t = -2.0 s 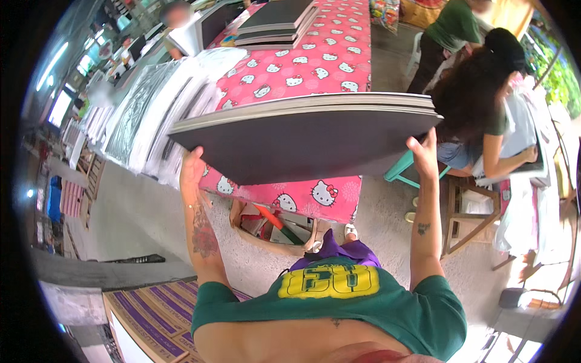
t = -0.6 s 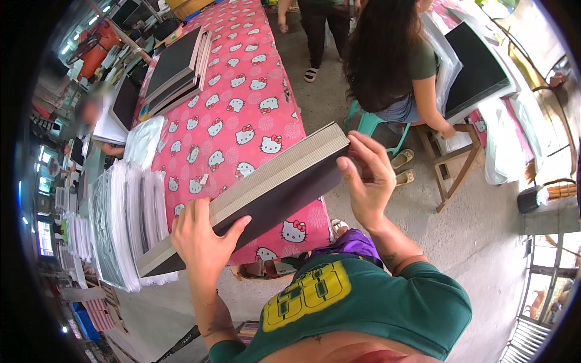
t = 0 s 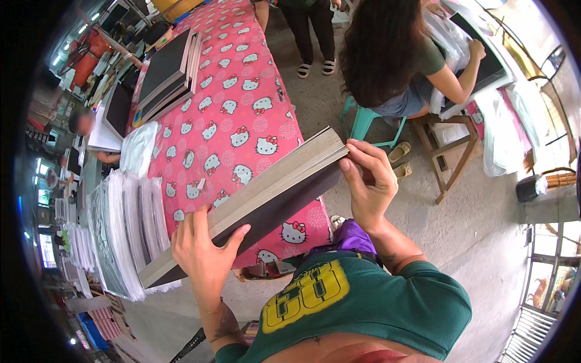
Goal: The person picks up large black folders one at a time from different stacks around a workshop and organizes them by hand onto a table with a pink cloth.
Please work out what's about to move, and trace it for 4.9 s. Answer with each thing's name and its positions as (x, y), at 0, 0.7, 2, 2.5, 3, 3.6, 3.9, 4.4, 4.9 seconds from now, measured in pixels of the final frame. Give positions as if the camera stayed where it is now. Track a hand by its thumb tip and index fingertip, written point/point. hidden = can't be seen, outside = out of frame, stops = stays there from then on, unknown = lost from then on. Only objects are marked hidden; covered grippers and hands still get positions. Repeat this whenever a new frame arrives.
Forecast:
thick stack of black boards: (259, 200) (258, 197) (251, 195) (248, 194) (248, 192) (247, 190) (247, 190) (247, 190) (244, 204)
left hand: (249, 227)/(206, 209) (246, 222)/(203, 204) (244, 220)/(202, 204) (242, 222)/(202, 205) (245, 219)/(201, 204) (241, 218)/(201, 202) (242, 219)/(201, 204) (242, 218)/(201, 202) (167, 240)/(115, 234)
right hand: (340, 163)/(348, 147) (337, 165)/(348, 145) (340, 165)/(348, 148) (336, 164)/(340, 129) (336, 161)/(338, 137) (333, 161)/(335, 125) (333, 160)/(335, 128) (334, 159)/(336, 128) (320, 167)/(324, 135)

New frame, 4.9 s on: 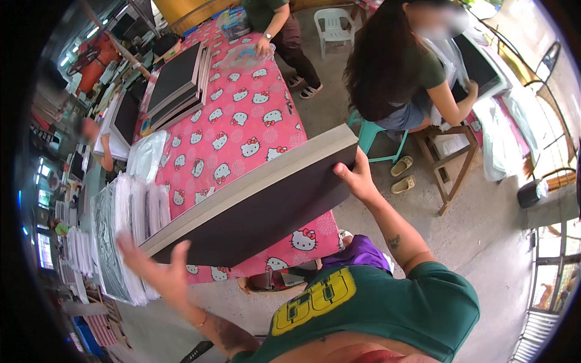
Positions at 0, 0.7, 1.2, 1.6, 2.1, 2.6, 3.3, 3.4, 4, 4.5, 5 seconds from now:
thick stack of black boards: (259, 207) (296, 244) (529, 272) (558, 235) outside (572, 147) (559, 102) (557, 96) (527, 56) (509, 42) (508, 38)
thin stack of black boards: hidden hidden (457, 26) (457, 26) (457, 26) (457, 26) (457, 26) (457, 26) (457, 26) (457, 26) (448, 37)
left hand: (180, 243)/(126, 233) (176, 296)/(176, 270) outside/(365, 335) (556, 200)/(548, 155) (577, 142)/(572, 114) (566, 129)/(564, 116) (555, 115)/(553, 107) (555, 112)/(553, 105) (542, 87)/(538, 88) (535, 59)/(539, 63) (513, 42)/(511, 38)
right hand: (331, 168)/(332, 141) (378, 205)/(371, 169) (542, 262)/(539, 234) (564, 241)/(563, 235) unknown

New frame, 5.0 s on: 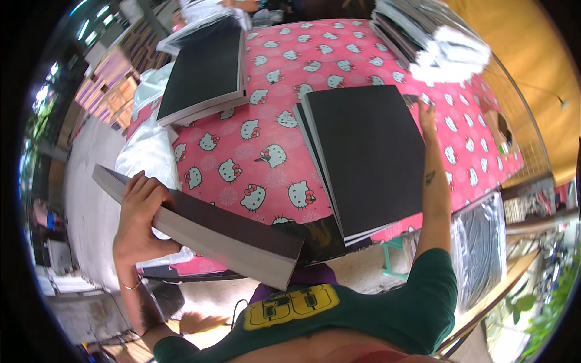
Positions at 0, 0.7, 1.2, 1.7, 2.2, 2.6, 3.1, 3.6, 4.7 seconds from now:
thick stack of black boards: (204, 229) (209, 231) (232, 203) (332, 162) (382, 189) (375, 188) (155, 132) stops
thin stack of black boards: (365, 159) (358, 158) (327, 105) (327, 105) (327, 105) (327, 105) hidden hidden hidden
left hand: (175, 238)/(168, 209) (175, 234)/(167, 201) (113, 197)/(124, 179) (240, 59)/(227, 67) (365, 108)/(347, 102) (223, 149)/(218, 143) (124, 267)/(125, 265) (120, 282)/(123, 283) (104, 144)/(106, 144)
right hand: (419, 96)/(428, 97) (353, 94)/(368, 77) (280, 264)/(291, 243) (423, 236)/(423, 224) (430, 227)/(425, 226) (436, 225)/(424, 216) (283, 160)/(295, 150) (114, 205)/(112, 198) (101, 129)/(104, 125)

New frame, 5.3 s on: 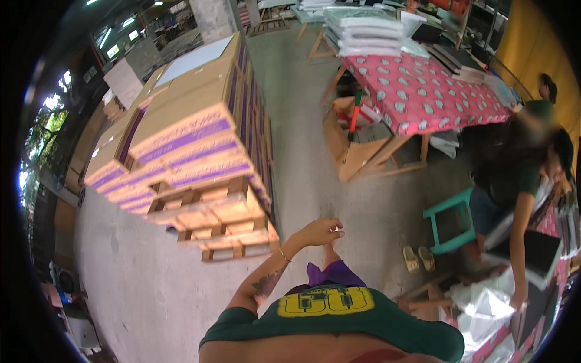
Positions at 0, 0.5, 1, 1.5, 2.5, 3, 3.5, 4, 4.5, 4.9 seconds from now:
left hand: (342, 235)/(338, 229) (303, 89)/(301, 91) (294, 41)/(294, 43) (270, 39)/(268, 42) outside unknown
right hand: (396, 297)/(394, 297) (324, 97)/(322, 99) (321, 78)/(321, 81) (290, 33)/(290, 36) outside unknown

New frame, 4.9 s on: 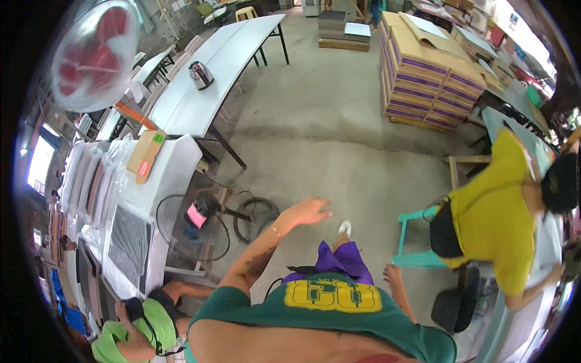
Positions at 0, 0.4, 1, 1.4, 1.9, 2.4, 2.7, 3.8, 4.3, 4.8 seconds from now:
thick stack of black boards: (332, 17) (332, 17) (332, 17) (332, 17) (332, 17) (332, 17) (333, 18) (334, 23) (330, 16) (317, 1)
left hand: (326, 216)/(324, 205) (307, 128)/(303, 129) (318, 45)/(313, 51) (317, 30)/(311, 34) (319, 15)/(314, 21) (320, 19)/(315, 25) (323, 22)/(320, 28) (323, 28)/(325, 31) (319, 18)/(319, 21) (322, 4)/(318, 8)
right hand: (385, 262)/(384, 263) (389, 139)/(388, 143) (380, 88)/(378, 91) (366, 35)/(368, 40) (349, 20)/(351, 27) (352, 21)/(354, 28) (349, 21)/(348, 26) (349, 22)/(351, 28) (348, 17)/(350, 23) (320, 0)/(319, 7)

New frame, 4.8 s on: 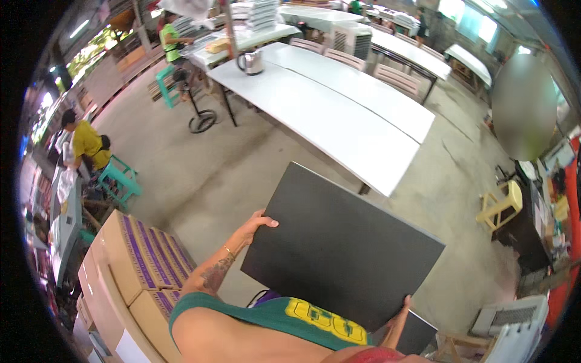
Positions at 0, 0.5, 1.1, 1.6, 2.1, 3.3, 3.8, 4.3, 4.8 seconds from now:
thick stack of black boards: (340, 247) (226, 152) (161, 105) (138, 91) (126, 87) (103, 87) (92, 95) (77, 113) (63, 135)
left hand: (274, 222)/(279, 214) (176, 182)/(179, 177) (136, 149)/(136, 151) (121, 119)/(122, 121) (113, 102)/(113, 104) (98, 96)/(97, 99) (90, 100)/(88, 104) (77, 116)/(75, 120) (63, 135)/(62, 139)
right hand: (408, 297)/(396, 291) (311, 143)/(305, 148) (200, 91)/(201, 98) (167, 80)/(170, 87) (151, 77)/(153, 81) (119, 79)/(120, 82) (104, 89)/(104, 93) (85, 109)/(85, 113) (67, 135)/(68, 140)

